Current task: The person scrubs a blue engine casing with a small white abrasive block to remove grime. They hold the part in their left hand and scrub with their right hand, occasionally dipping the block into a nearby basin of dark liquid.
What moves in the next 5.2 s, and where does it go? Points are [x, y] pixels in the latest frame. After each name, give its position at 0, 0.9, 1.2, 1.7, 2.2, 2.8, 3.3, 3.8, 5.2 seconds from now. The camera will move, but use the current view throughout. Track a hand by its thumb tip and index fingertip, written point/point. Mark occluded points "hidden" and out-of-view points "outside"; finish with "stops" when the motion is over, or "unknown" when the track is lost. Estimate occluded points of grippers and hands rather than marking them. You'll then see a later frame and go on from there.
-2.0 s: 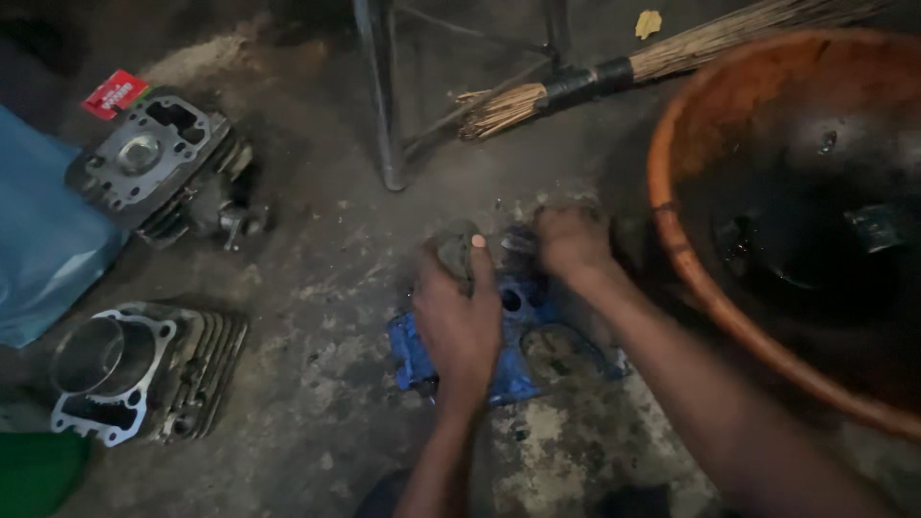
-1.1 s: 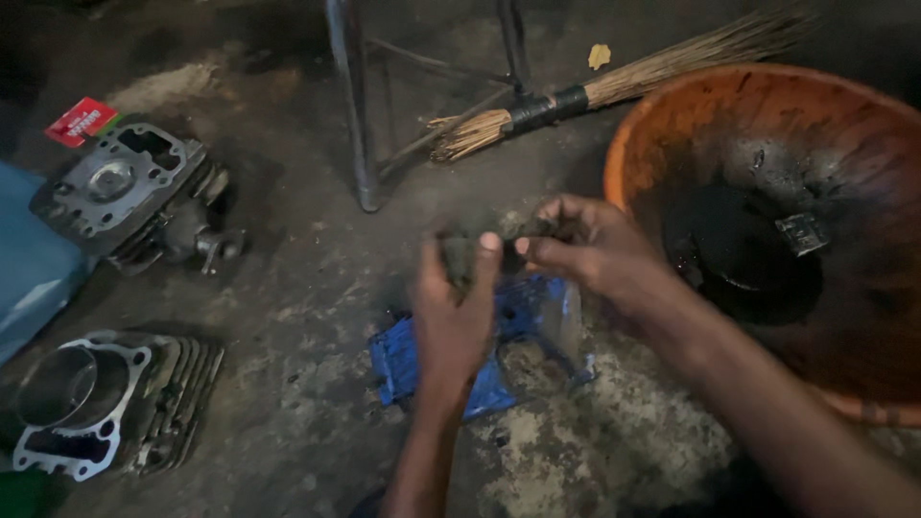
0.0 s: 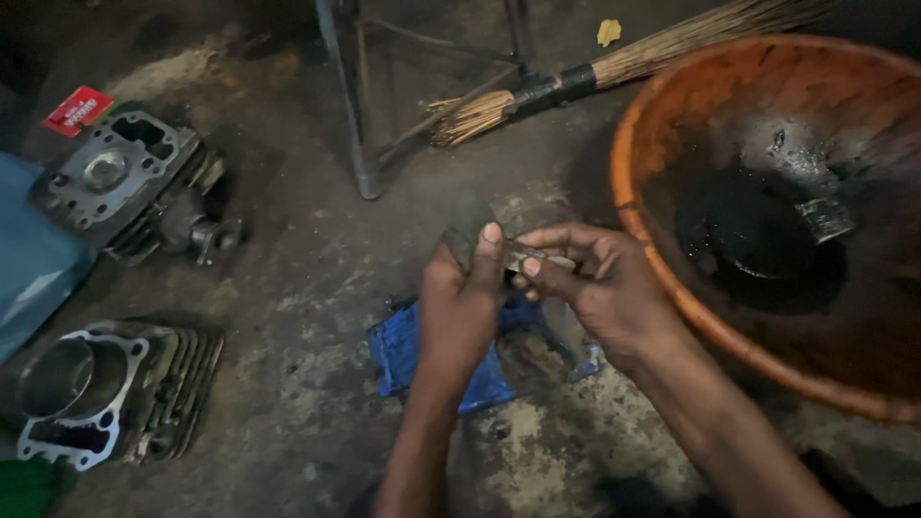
blue engine casing: [479, 355] [477, 342] [473, 344] [466, 354] stops
small white abrasive block: [535, 259] [538, 269] [547, 277] [540, 278] [548, 290] [538, 289] [538, 289] [531, 291] [546, 283]
grey-green wadded rag: [466, 239] [432, 243] [432, 247] [442, 256] stops
left hand: [491, 231]/[499, 246] [452, 261]/[410, 242] [451, 264]/[409, 244] [458, 280]/[419, 253] [450, 283]/[415, 256] [447, 281]/[413, 262] [450, 283]/[412, 259] stops
right hand: [526, 265]/[519, 246] [546, 270]/[549, 257] [552, 278]/[559, 260] [541, 280]/[559, 277] [554, 296]/[565, 293] [543, 288]/[563, 290] [564, 286]/[568, 281] [551, 283]/[560, 291] [545, 290]/[566, 300]

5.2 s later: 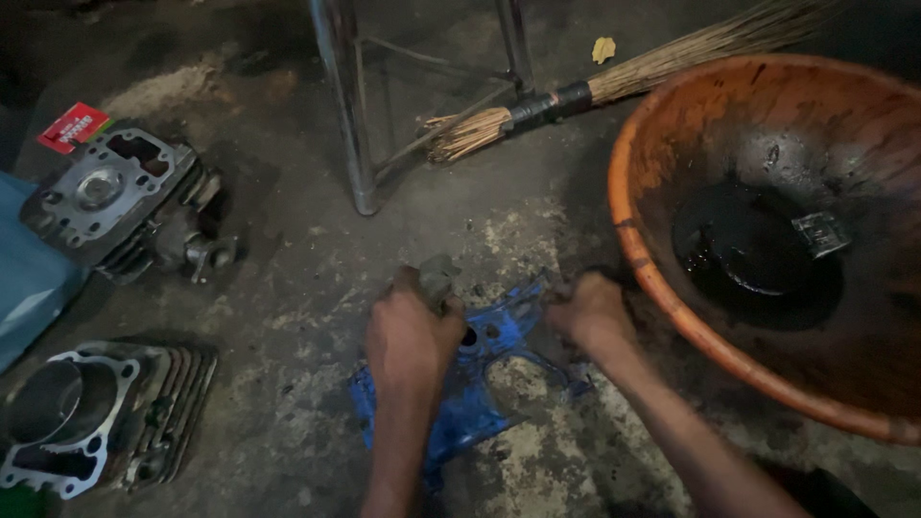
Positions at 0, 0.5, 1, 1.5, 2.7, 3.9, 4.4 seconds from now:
small white abrasive block: [544, 302] [539, 307] [502, 325] [539, 304] [521, 307] [498, 331] [510, 308]
grey-green wadded rag: [436, 279] [436, 277] [435, 279] [431, 278] [435, 276] [433, 280] [418, 272]
right hand: [543, 309]/[564, 319] [543, 301]/[555, 321] [521, 319]/[521, 328] [549, 306]/[555, 313] [521, 302]/[537, 317] [514, 339]/[510, 335] [510, 311]/[516, 304]

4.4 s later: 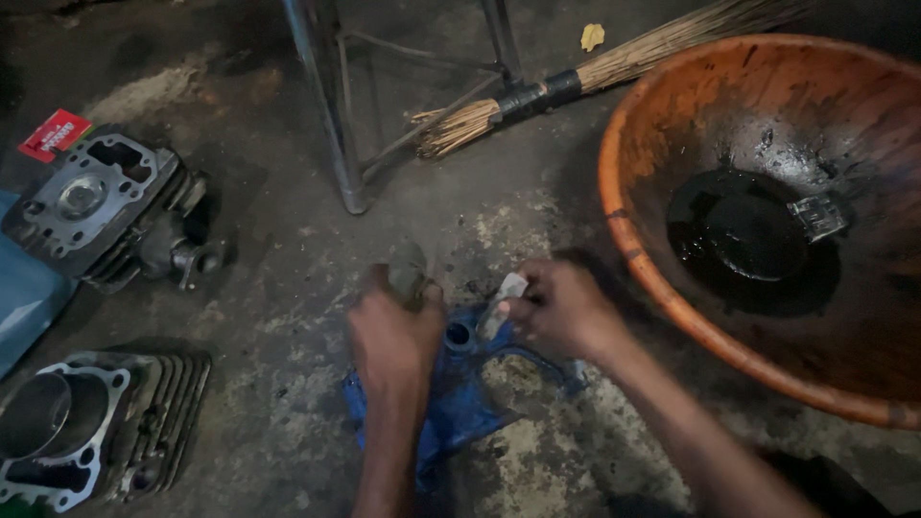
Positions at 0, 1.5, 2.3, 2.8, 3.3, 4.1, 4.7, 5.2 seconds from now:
small white abrasive block: [502, 304] [492, 329] [501, 302] [486, 321] [490, 310] [510, 302] [508, 314] [535, 277]
right hand: [503, 308]/[508, 299] [508, 331]/[488, 325] [506, 317]/[508, 303] [494, 308]/[488, 320] [504, 297]/[486, 294] [525, 305]/[521, 298] [523, 313]/[527, 301] [543, 285]/[550, 262]

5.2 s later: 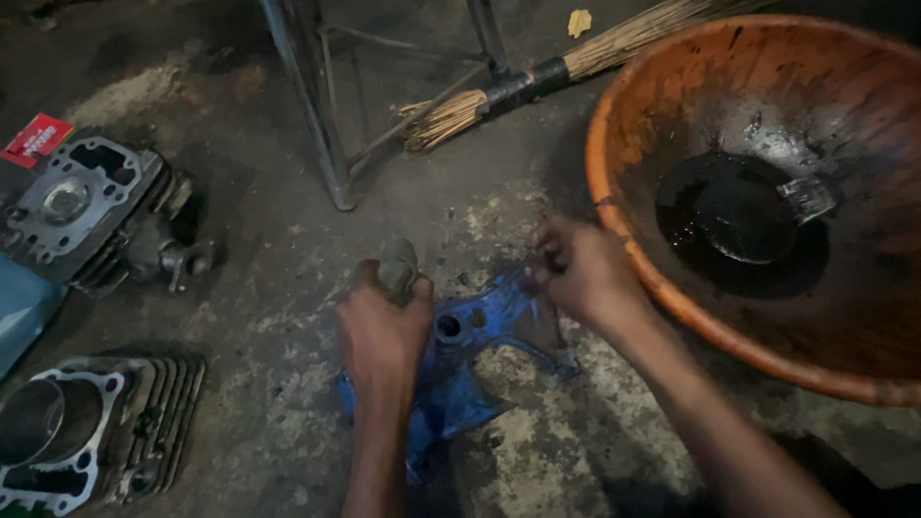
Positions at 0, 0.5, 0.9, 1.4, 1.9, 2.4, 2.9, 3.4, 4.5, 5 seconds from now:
blue engine casing: [448, 368] [447, 369] [447, 370] [451, 376] [449, 372] [450, 371] [442, 372] [428, 353] stops
small white abrasive block: [527, 268] [526, 289] [524, 287] [529, 306] [530, 293] [529, 289] [513, 296] [523, 263] [513, 272] [504, 286]
left hand: [422, 281]/[381, 265] [419, 281]/[374, 262] [421, 279]/[377, 261] [420, 280]/[377, 263] [420, 280]/[387, 269] [420, 280]/[375, 261] [411, 278]/[368, 261] [407, 286]/[360, 258] [407, 294]/[369, 261] [408, 292]/[367, 263]
right hand: [535, 276]/[541, 252] [539, 279]/[516, 265] [544, 268]/[522, 274] [534, 293]/[529, 284] [524, 277]/[537, 281] [540, 270]/[533, 280] [520, 273]/[517, 291] [550, 273]/[534, 261] [538, 294]/[524, 282] [533, 306]/[505, 271]

